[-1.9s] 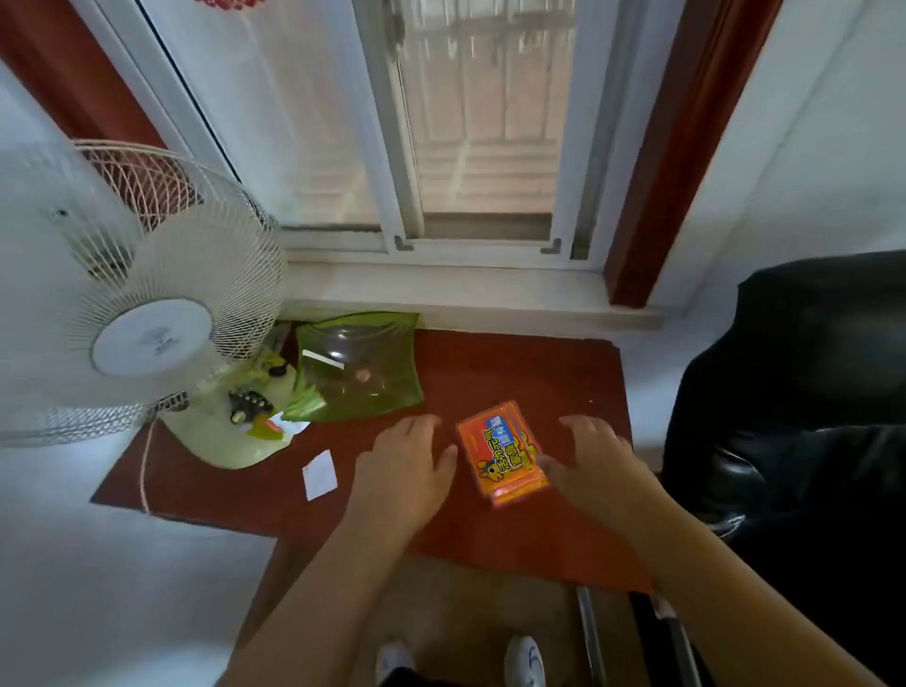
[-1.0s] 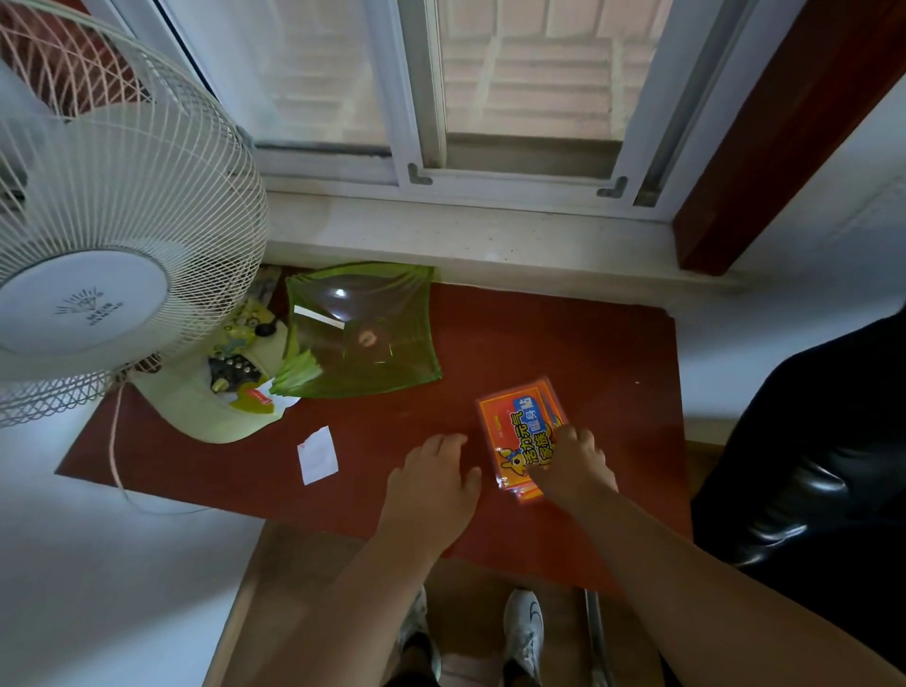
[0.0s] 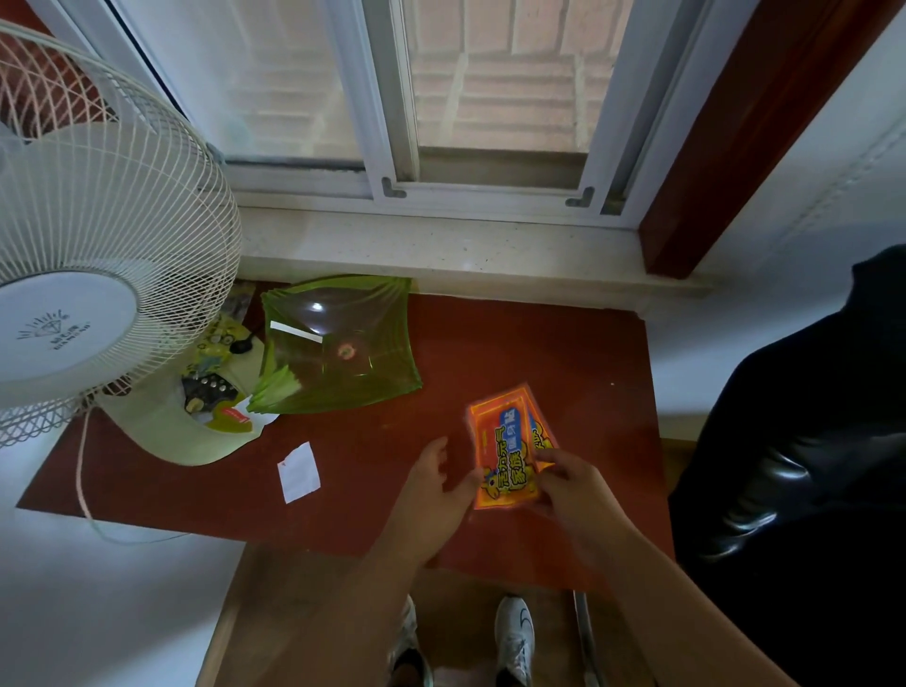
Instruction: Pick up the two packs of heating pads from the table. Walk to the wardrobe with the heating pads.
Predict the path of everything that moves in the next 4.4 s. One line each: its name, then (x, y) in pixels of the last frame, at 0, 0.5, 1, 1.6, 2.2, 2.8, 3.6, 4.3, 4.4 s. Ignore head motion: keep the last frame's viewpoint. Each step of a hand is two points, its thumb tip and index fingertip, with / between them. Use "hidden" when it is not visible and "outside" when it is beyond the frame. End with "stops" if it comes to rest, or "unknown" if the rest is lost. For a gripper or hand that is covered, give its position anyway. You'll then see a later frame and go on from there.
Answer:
orange heating pad pack: (505, 450) (459, 445) (429, 445) (441, 425) (452, 379) (561, 556) hidden hidden hidden
orange heating pad pack: (539, 429) (539, 429) (512, 440) (558, 455) (659, 451) outside hidden hidden hidden
left hand: (480, 468)/(444, 434) (454, 465)/(450, 437) (420, 461)/(412, 428) (438, 440)/(429, 403) (449, 379)/(438, 325) (541, 541)/(574, 504) unknown
right hand: (539, 483)/(528, 458) (519, 452)/(513, 440) (515, 452)/(553, 428) (570, 481)/(579, 445) (653, 439)/(664, 413) outside unknown

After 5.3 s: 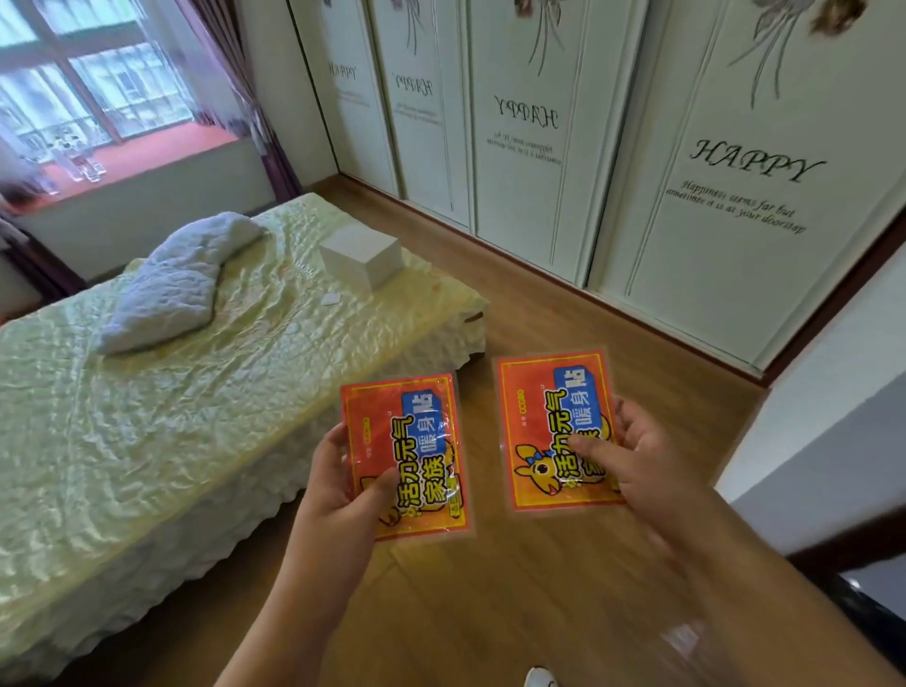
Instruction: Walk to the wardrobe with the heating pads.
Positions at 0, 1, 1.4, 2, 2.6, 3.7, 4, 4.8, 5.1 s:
orange heating pad pack: (405, 456) (446, 212) (444, 200) (475, 152) (485, 138) (487, 84) (485, 87) (444, 69) (430, 71)
orange heating pad pack: (559, 431) (539, 214) (539, 203) (555, 151) (547, 137) (537, 83) (529, 84) (483, 64) (468, 66)
left hand: (392, 473)/(374, 422) (438, 224)/(433, 193) (437, 207)/(433, 185) (469, 156)/(465, 137) (479, 139)/(472, 128) (484, 87)/(477, 76) (483, 92)/(476, 80) (440, 71)/(435, 63) (427, 74)/(422, 65)
right hand: (566, 441)/(570, 408) (541, 213)/(548, 201) (538, 204)/(546, 194) (557, 151)/(559, 144) (550, 136)/(553, 129) (538, 83)/(539, 78) (531, 84)/(529, 79) (485, 65)/(484, 59) (471, 66)/(470, 61)

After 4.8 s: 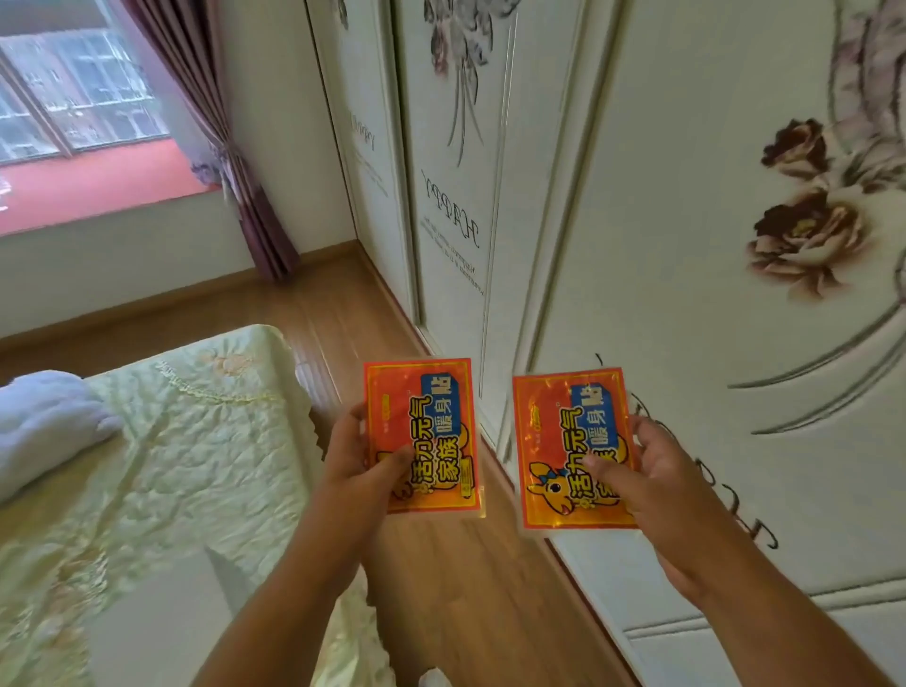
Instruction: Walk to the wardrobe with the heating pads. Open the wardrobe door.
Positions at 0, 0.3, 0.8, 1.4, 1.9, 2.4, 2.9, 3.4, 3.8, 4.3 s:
orange heating pad pack: (422, 436) (395, 380) (399, 261) (495, 218) (516, 228) (536, 228) (523, 174) (483, 117) (492, 94) (504, 98)
orange heating pad pack: (576, 450) (530, 383) (487, 262) (557, 240) (553, 255) hidden hidden hidden hidden hidden
white floral sliding wardrobe door: (736, 312) (736, 312) (736, 312) (736, 312) (736, 312) (736, 312) (736, 312) outside outside outside
left hand: (406, 447)/(398, 404) (382, 389)/(375, 352) (389, 270)/(380, 242) (482, 220)/(492, 199) (507, 229)/(521, 207) (529, 228)/(540, 191) (519, 172)/(525, 147) (482, 109)/(484, 92) (491, 86)/(492, 67) (505, 92)/(507, 70)
right hand: (586, 456)/(586, 429) (539, 387)/(540, 366) (494, 265)/(496, 250) (559, 246)/(569, 231) (548, 261)/(563, 243) (548, 236)/(555, 224) (542, 161)/(550, 154) (552, 38)/outside (571, 81)/outside (592, 74)/outside

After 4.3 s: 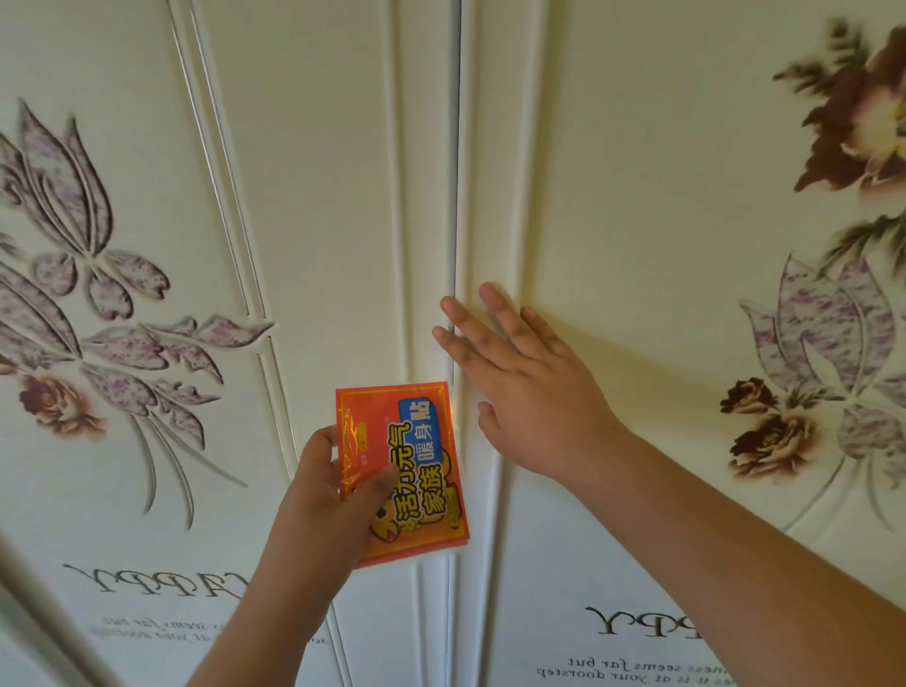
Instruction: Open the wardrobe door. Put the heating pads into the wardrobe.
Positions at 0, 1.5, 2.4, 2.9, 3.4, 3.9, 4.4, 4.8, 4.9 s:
orange heating pad pack: (401, 472) (593, 452) (778, 466) (796, 475) (662, 488) (575, 510) (579, 563) (580, 567) (583, 571)
white floral sliding wardrobe door: (679, 333) (868, 355) outside outside (780, 619) stops
left hand: (392, 463)/(377, 436) (581, 447)/(565, 424) (764, 457)/(740, 431) (784, 465)/(751, 437) (646, 487)/(628, 467) (559, 537)/(542, 498) (572, 591)/(542, 544) (571, 591)/(545, 556) (571, 591)/(549, 558)
right hand: (495, 393)/(448, 324) (720, 414)/(701, 327) (899, 423)/(894, 332) (895, 427)/outside (706, 477)/(677, 466) (608, 520)/(597, 515) (605, 574)/(607, 561) (599, 580)/(591, 565) (597, 581)/(590, 570)

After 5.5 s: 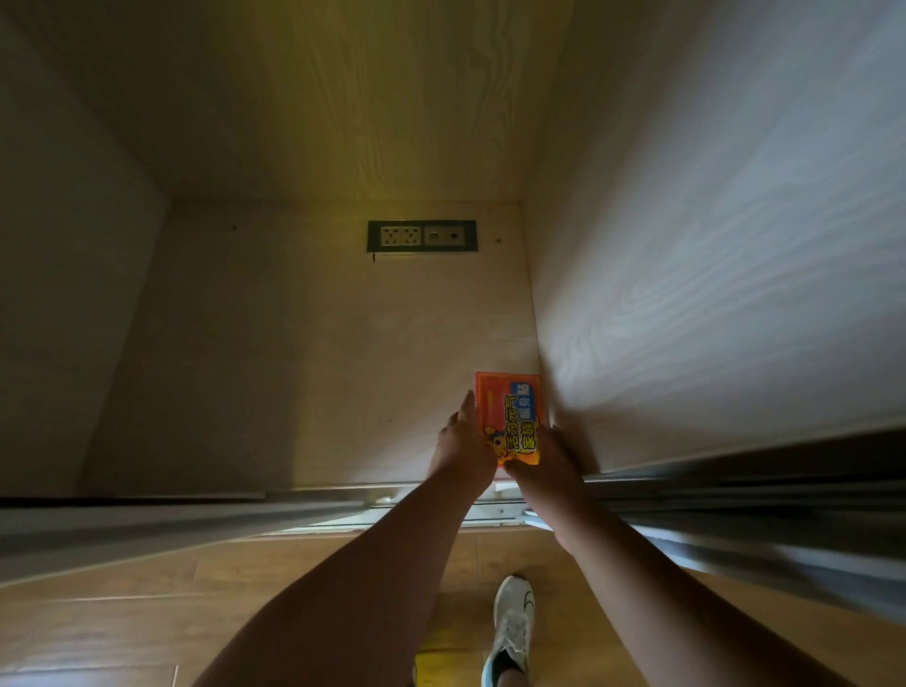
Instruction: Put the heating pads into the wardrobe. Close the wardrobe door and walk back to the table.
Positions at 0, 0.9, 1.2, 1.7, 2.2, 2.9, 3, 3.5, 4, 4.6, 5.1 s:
orange heating pad pack: (508, 418) (522, 439) (522, 439) (522, 439) (522, 439) hidden hidden hidden hidden hidden hidden
left hand: (480, 449)/(475, 393) (486, 429)/(452, 357) (696, 556)/(647, 403) unknown
right hand: (503, 457)/(498, 449) (564, 473)/(598, 407) (878, 670)/outside unknown

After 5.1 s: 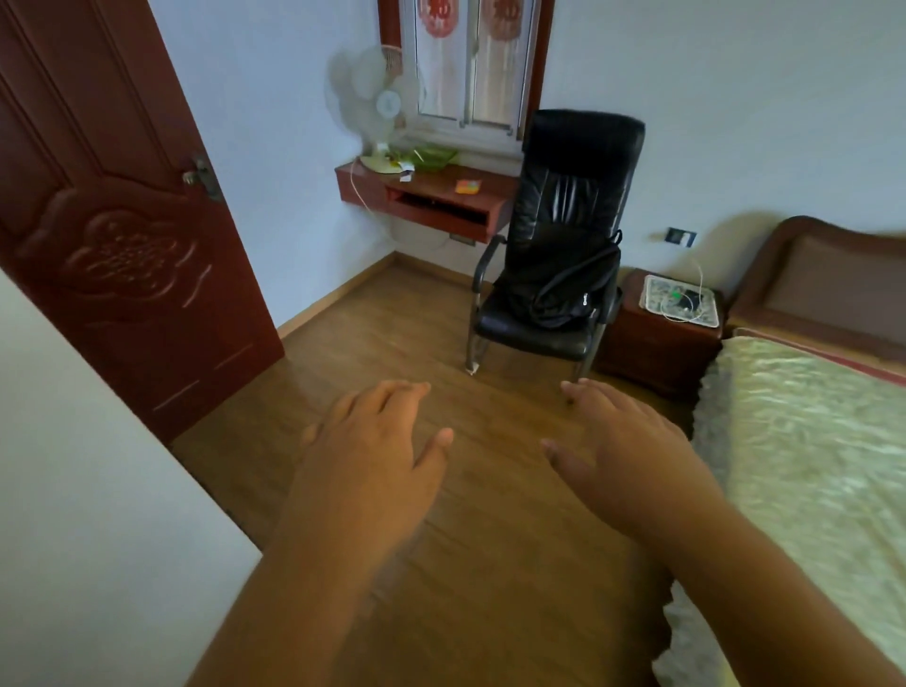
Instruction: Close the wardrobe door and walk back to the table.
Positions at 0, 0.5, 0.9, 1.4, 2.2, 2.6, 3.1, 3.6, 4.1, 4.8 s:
left hand: (452, 418)/(431, 365) (403, 323)/(394, 294) (424, 248)/(410, 235) (426, 220)/(413, 211) (390, 168)/(386, 163) (395, 145)/(388, 140) (418, 126)/(412, 122) (430, 109)/(429, 105) (432, 108)/(433, 106) (447, 125)/(447, 123)
right hand: (538, 435)/(563, 368) (477, 342)/(505, 303) (480, 260)/(497, 233) (467, 226)/(478, 206) (429, 175)/(443, 161) (431, 155)/(442, 145) (447, 130)/(457, 122) (455, 116)/(469, 109) (453, 119)/(469, 115) (470, 136)/(481, 134)

